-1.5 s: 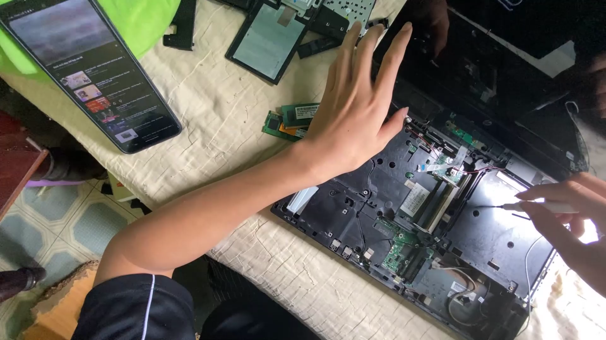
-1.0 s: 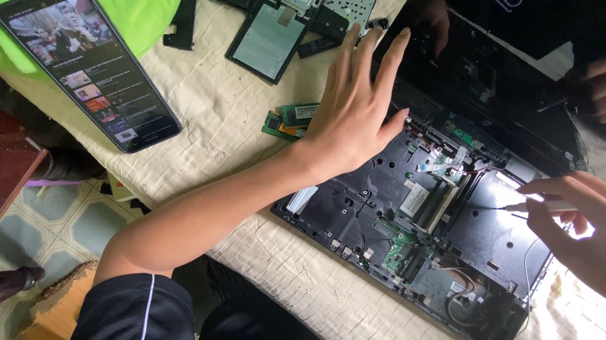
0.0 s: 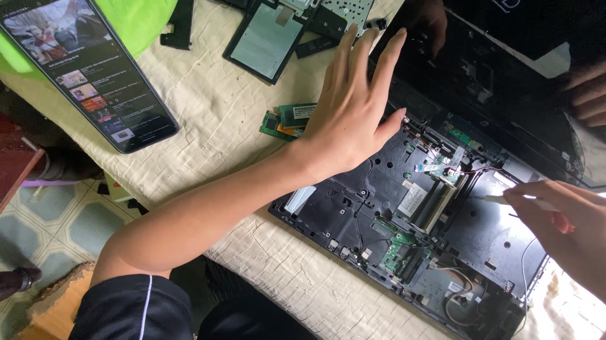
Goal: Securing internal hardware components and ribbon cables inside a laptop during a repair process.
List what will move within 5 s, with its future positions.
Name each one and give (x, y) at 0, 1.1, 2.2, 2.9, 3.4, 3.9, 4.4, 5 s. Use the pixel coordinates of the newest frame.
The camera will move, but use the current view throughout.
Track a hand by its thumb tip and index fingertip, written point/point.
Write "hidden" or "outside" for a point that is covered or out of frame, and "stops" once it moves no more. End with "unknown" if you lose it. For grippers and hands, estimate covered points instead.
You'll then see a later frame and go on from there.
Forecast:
small white precision screwdriver: (516, 201) (511, 176) hidden hidden hidden hidden hidden hidden
left hand: (403, 104)/(400, 33) (402, 123)/(411, 126) (376, 92)/(363, 92) (379, 88)/(364, 88) (383, 81)/(364, 87) stops
right hand: (514, 203)/(508, 197) (486, 168)/(483, 168) (362, 129)/(360, 132) (346, 132)/(341, 123) (348, 139)/(339, 130) (350, 134)/(343, 130) (349, 131)/(356, 131) (337, 135)/(363, 135)

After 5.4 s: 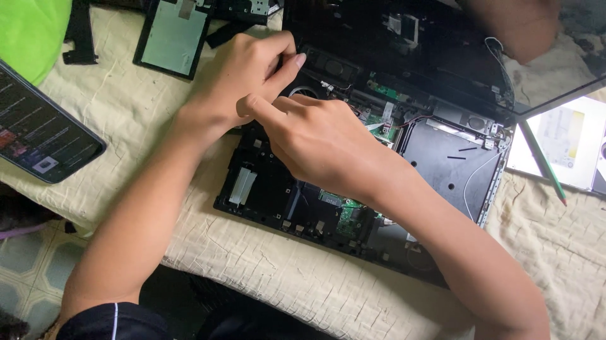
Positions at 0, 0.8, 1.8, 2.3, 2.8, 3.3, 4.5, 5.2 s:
right hand: (280, 123)/(257, 114) (276, 123)/(246, 112) (256, 133)/(267, 119) (285, 136)/(258, 117) (268, 126)/(250, 110) (257, 129)/(266, 124) (279, 129)/(253, 119) (260, 135)/(267, 122)

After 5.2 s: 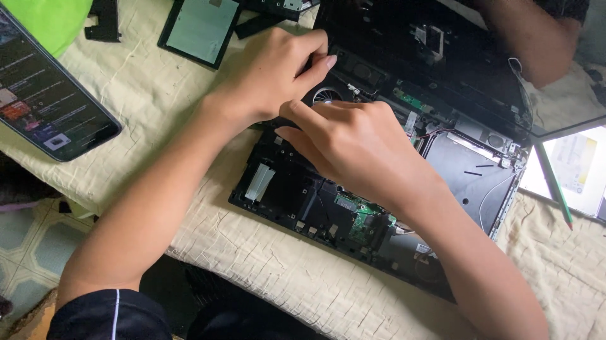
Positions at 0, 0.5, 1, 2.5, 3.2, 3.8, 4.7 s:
right hand: (286, 131)/(295, 119) (291, 129)/(296, 119) (295, 131)/(304, 124) (297, 139)/(289, 136) (290, 143)/(270, 132) (314, 151)/(258, 129) (268, 148)/(271, 118)

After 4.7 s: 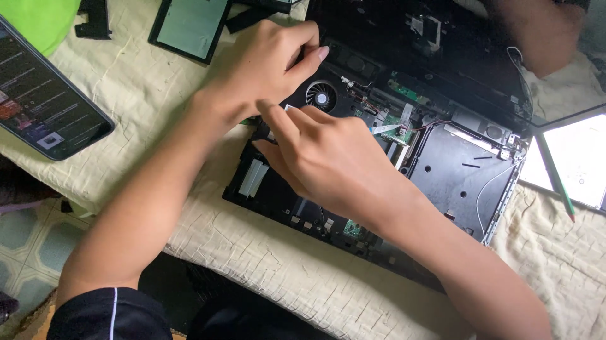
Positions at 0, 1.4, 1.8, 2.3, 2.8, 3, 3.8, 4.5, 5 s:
right hand: (261, 142)/(264, 112) (294, 147)/(269, 120) (286, 145)/(288, 141) (281, 143)/(277, 132) (295, 145)/(262, 122) (282, 142)/(277, 135) (299, 145)/(265, 130) (314, 134)/(307, 132) (334, 148)/(362, 165)

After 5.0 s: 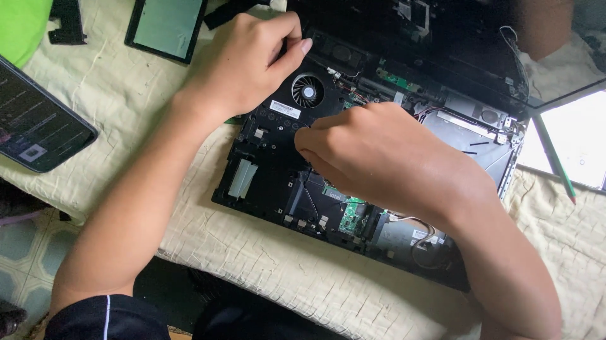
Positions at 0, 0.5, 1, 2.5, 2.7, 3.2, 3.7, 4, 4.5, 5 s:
right hand: (319, 146)/(348, 162) (294, 147)/(338, 167) (305, 157)/(269, 136) (307, 158)/(291, 144) (301, 148)/(294, 143) (301, 166)/(275, 149) (311, 173)/(280, 142) (291, 168)/(290, 138) (306, 162)/(278, 146) (308, 156)/(286, 146)

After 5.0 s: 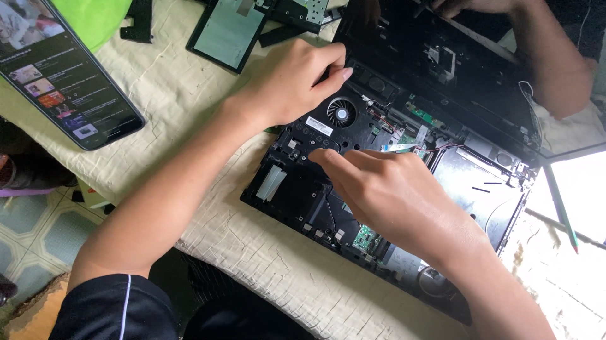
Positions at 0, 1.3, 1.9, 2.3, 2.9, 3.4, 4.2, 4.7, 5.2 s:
right hand: (340, 170)/(321, 158) (339, 174)/(313, 156) (340, 174)/(312, 156) (328, 177)/(329, 161) (348, 176)/(318, 142) (342, 177)/(318, 150) (339, 177)/(328, 153) (344, 182)/(320, 161) (340, 180)/(332, 166)

